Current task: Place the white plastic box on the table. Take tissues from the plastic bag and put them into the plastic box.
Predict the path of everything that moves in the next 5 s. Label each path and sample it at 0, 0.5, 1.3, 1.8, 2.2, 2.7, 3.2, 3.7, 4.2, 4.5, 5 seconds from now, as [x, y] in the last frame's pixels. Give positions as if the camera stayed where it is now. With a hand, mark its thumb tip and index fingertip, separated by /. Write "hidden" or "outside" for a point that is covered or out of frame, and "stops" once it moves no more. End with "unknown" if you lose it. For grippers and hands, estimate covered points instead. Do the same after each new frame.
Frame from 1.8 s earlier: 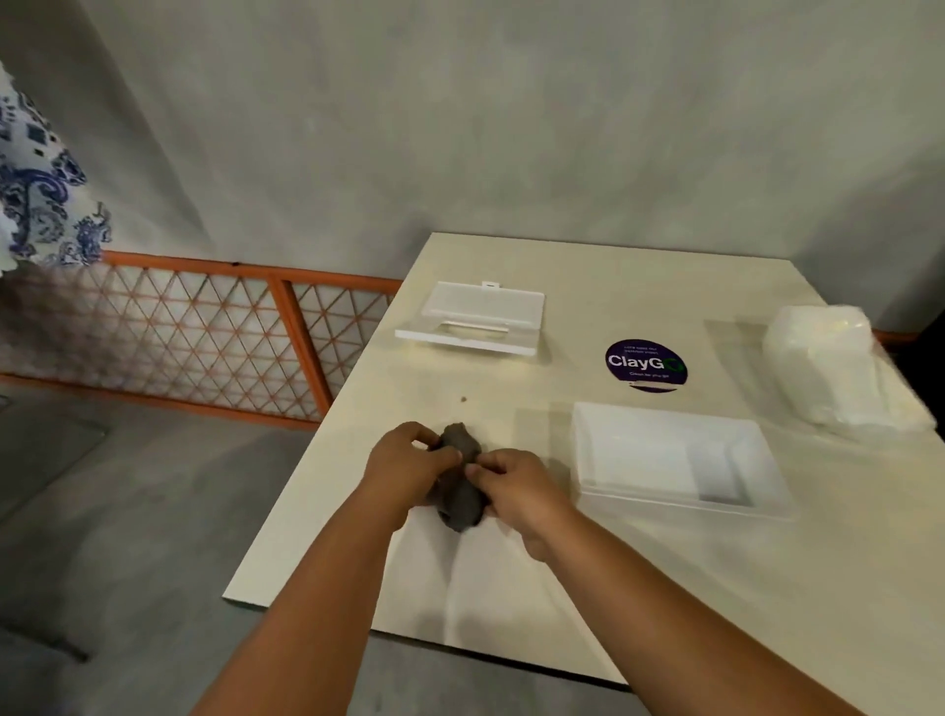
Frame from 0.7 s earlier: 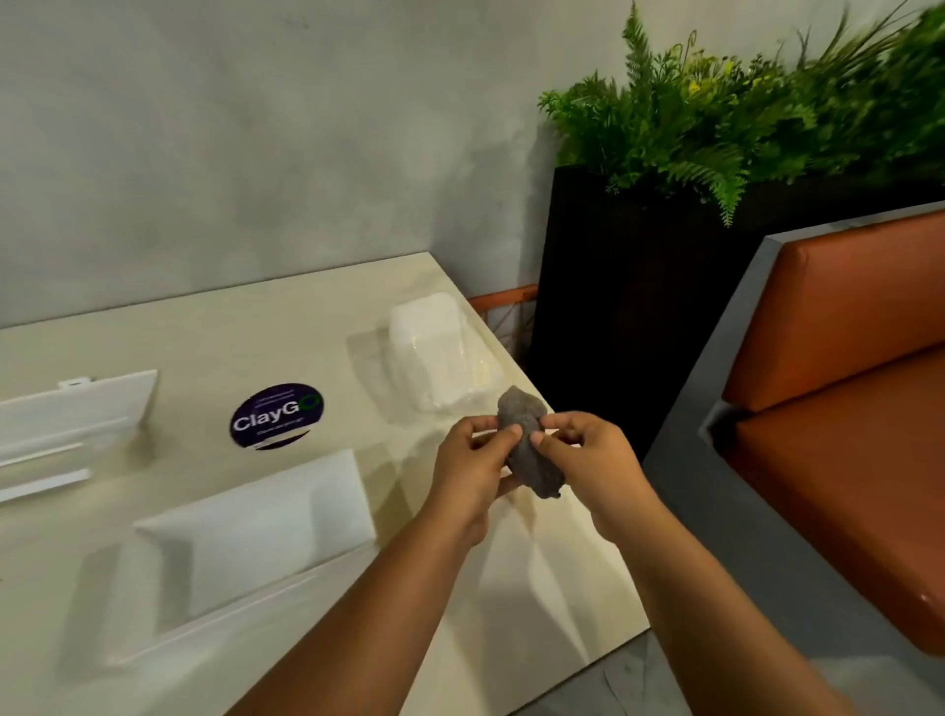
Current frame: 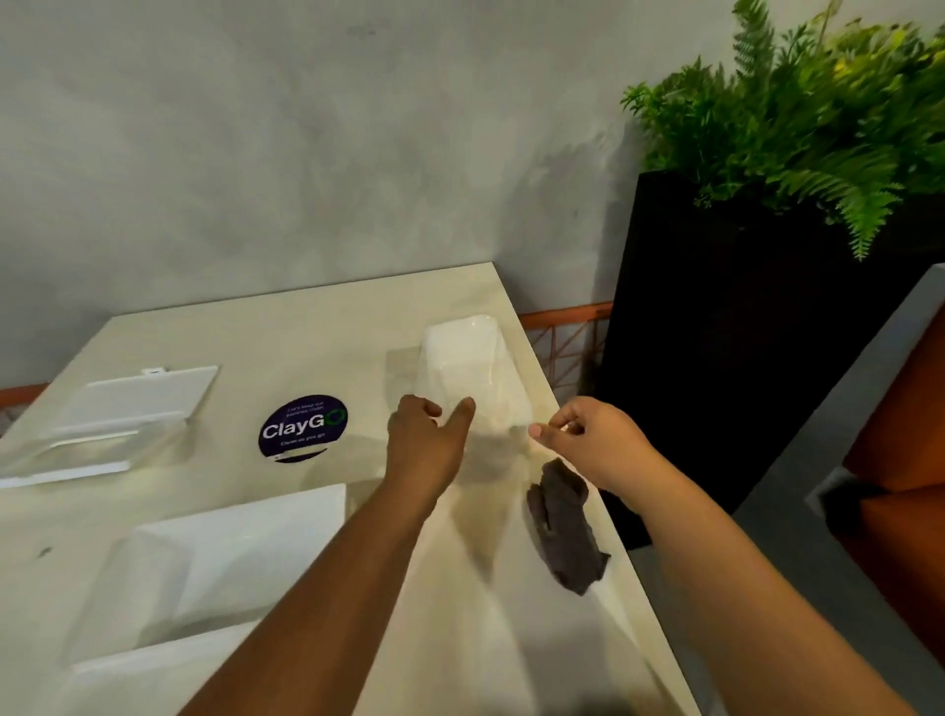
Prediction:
clear plastic bag of tissues: [475, 375] [473, 379] [81, 554] outside outside outside outside outside outside outside outside
left hand: [468, 394]/[439, 408] [457, 391]/[426, 388] [10, 649]/[30, 605] outside outside outside outside outside outside outside outside
right hand: [525, 423]/[553, 428] [497, 389]/[515, 404] [36, 638]/[61, 552] outside outside outside outside outside outside outside outside

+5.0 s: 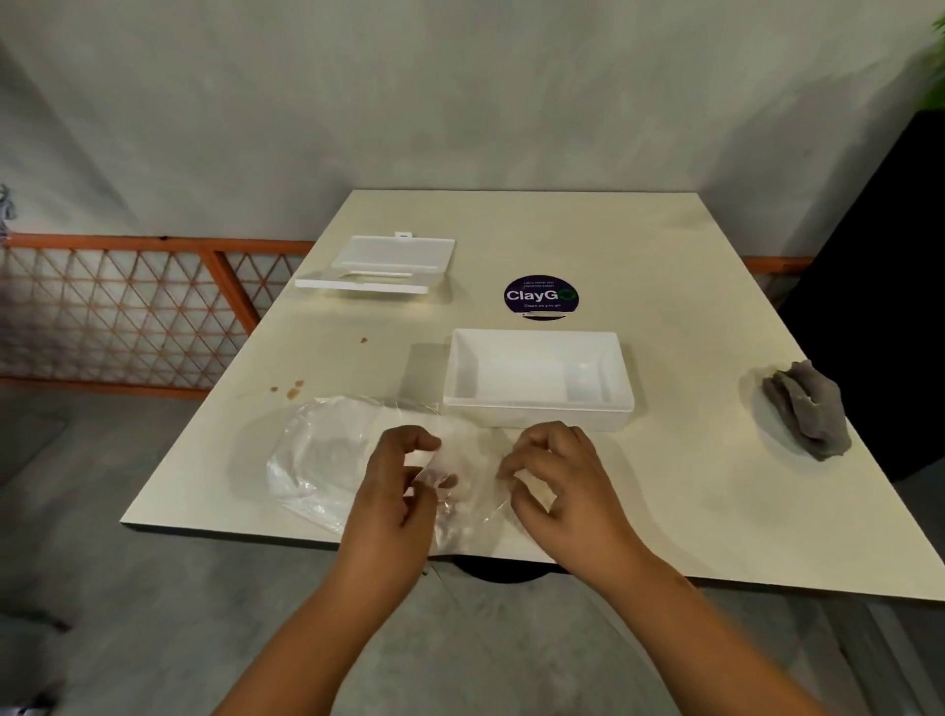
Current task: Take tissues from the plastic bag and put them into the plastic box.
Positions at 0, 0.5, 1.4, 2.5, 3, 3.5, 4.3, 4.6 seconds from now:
clear plastic bag of tissues: [376, 472] [380, 472] [402, 484] [397, 485] [414, 473] stops
white tissue stack: hidden hidden hidden [574, 456] [667, 333] [544, 355] [532, 374] [532, 378]
left hand: [428, 475]/[443, 445] [458, 455]/[458, 452] [372, 464]/[367, 430] [390, 441]/[382, 410] [576, 336]/[553, 351] [484, 327]/[470, 321] [496, 346]/[478, 356] [418, 375]/[411, 382]
right hand: [514, 480]/[497, 474] [493, 477]/[470, 463] [480, 451]/[485, 448] [633, 457]/[623, 438] [773, 312]/[749, 306] [618, 346]/[639, 323] [578, 361]/[591, 364] [559, 443]/[570, 455]

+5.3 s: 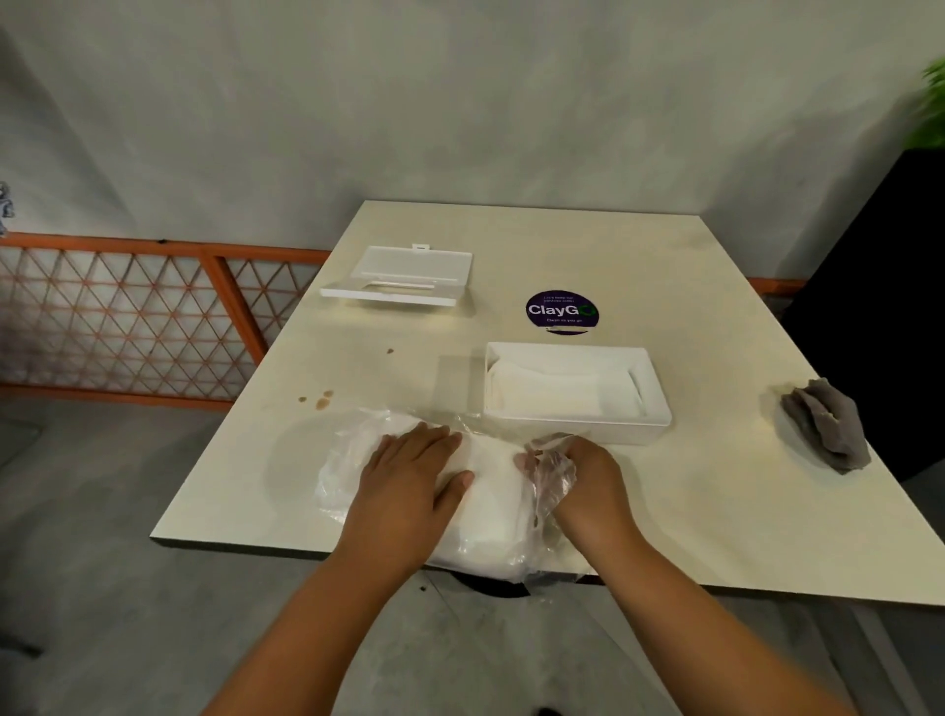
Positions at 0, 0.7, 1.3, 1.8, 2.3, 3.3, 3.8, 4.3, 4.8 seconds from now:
white tissue stack: hidden [510, 484] [568, 471] [716, 436] [639, 351] [567, 389] [569, 385] [559, 391] [559, 391]
left hand: [466, 470]/[454, 437] [467, 467]/[456, 438] [473, 459]/[461, 429] [561, 410]/[549, 379] [550, 341]/[554, 336] [545, 405]/[537, 381] [557, 378]/[544, 355] [467, 461]/[457, 435] [462, 476]/[453, 444]
right hand: [522, 464]/[526, 464] [533, 468]/[541, 464] [614, 470]/[613, 455] [806, 413]/[793, 407] [702, 352]/[696, 342] [616, 395]/[596, 372] [599, 393]/[584, 373] [563, 475]/[578, 495] [522, 470]/[523, 461]

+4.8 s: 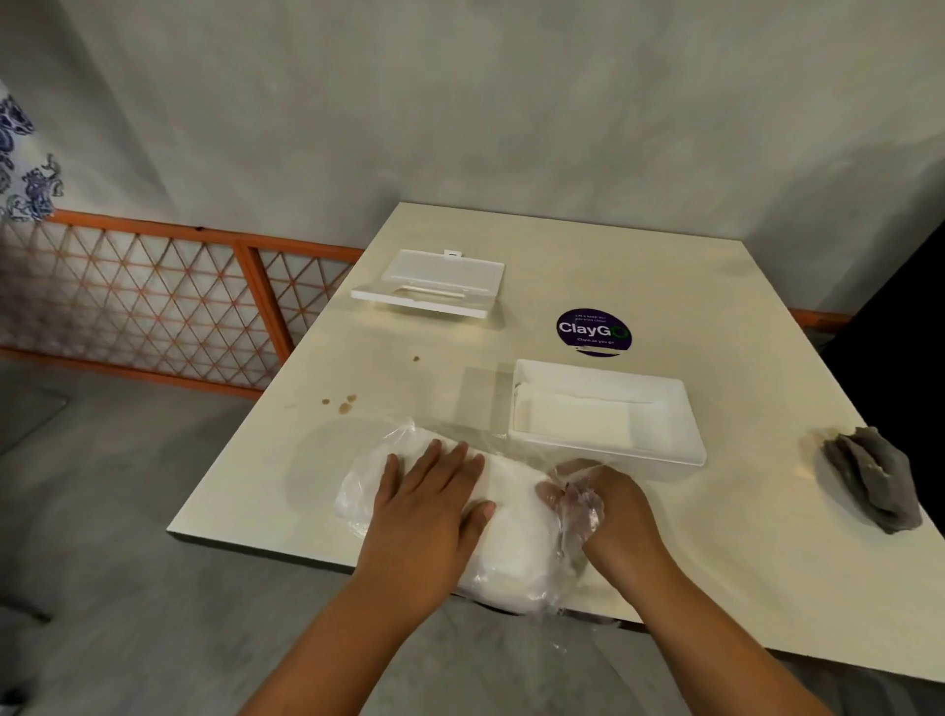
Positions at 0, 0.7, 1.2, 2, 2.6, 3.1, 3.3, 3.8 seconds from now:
white tissue stack: hidden [528, 512] [555, 507] [819, 517] [689, 394] [615, 405] [612, 407] [613, 413]
left hand: [484, 500]/[476, 464] [485, 496]/[476, 458] [498, 503]/[488, 456] [671, 459]/[642, 421] [600, 377]/[593, 374] [546, 394]/[528, 356] [525, 394]/[521, 349] [567, 403]/[558, 385]
right hand: [546, 498]/[548, 489] [558, 492]/[565, 480] [601, 525]/[598, 515] outside/[926, 509] [779, 408]/[762, 403] [683, 404]/[691, 367] [676, 402]/[680, 362] [661, 407]/[656, 389]

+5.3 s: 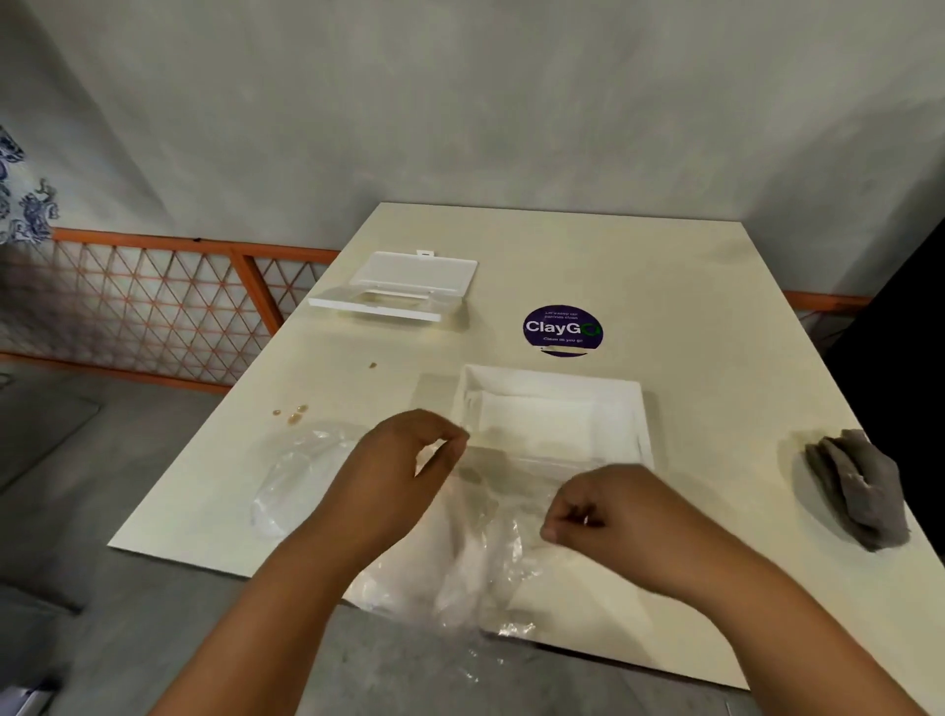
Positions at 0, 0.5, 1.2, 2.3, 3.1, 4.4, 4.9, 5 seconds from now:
white tissue stack: hidden hidden hidden [545, 538] [697, 429] [554, 423] stops
left hand: [463, 441]/[472, 437] [414, 516]/[421, 477] [417, 509]/[419, 466] [453, 499]/[456, 454] [570, 390]/[573, 387] [520, 433]/[520, 400] [519, 430]/[517, 396] [522, 411]/[518, 386]
right hand: [539, 528]/[546, 540] [474, 495]/[480, 503] [464, 493]/[481, 503] [608, 537]/[601, 517] [803, 435]/[781, 416] [608, 434]/[590, 415] [593, 443]/[580, 424] [591, 431]/[570, 405]

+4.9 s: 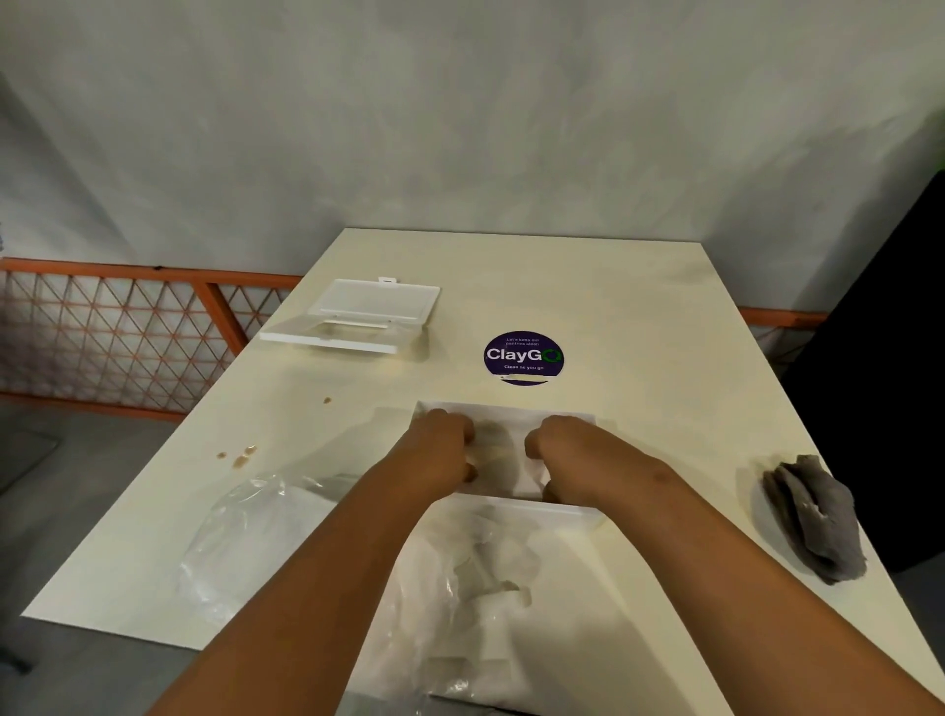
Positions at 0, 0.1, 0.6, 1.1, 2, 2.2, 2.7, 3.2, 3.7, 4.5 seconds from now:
clear plastic bag of tissues: [351, 573] [351, 573] [347, 581] [354, 580] [365, 576] [365, 569] [322, 592] [325, 582] stops
white tissue stack: [502, 461] [501, 460] [445, 490] [445, 490] [445, 490] [445, 490] [445, 490] [445, 490] [445, 490] hidden
white tissue stack: hidden hidden hidden hidden [418, 579] [435, 567] [514, 581] [542, 621] [604, 524] [519, 452]
left hand: [475, 466]/[474, 429] [475, 448]/[472, 421] [337, 539]/[350, 508] [335, 557]/[353, 511] [338, 550]/[347, 505] [337, 545]/[346, 499] [409, 639]/outside [533, 635]/[538, 614] [601, 549]/[617, 524] [434, 427]/[419, 407]
right hand: [550, 478]/[537, 457] [546, 466]/[526, 439] [459, 585]/[458, 609] [419, 549]/[431, 543] [450, 561]/[452, 541] [482, 554]/[488, 526] [579, 573]/[578, 552] [633, 623]/[630, 601] [711, 564]/[660, 545] [581, 429]/[593, 416]

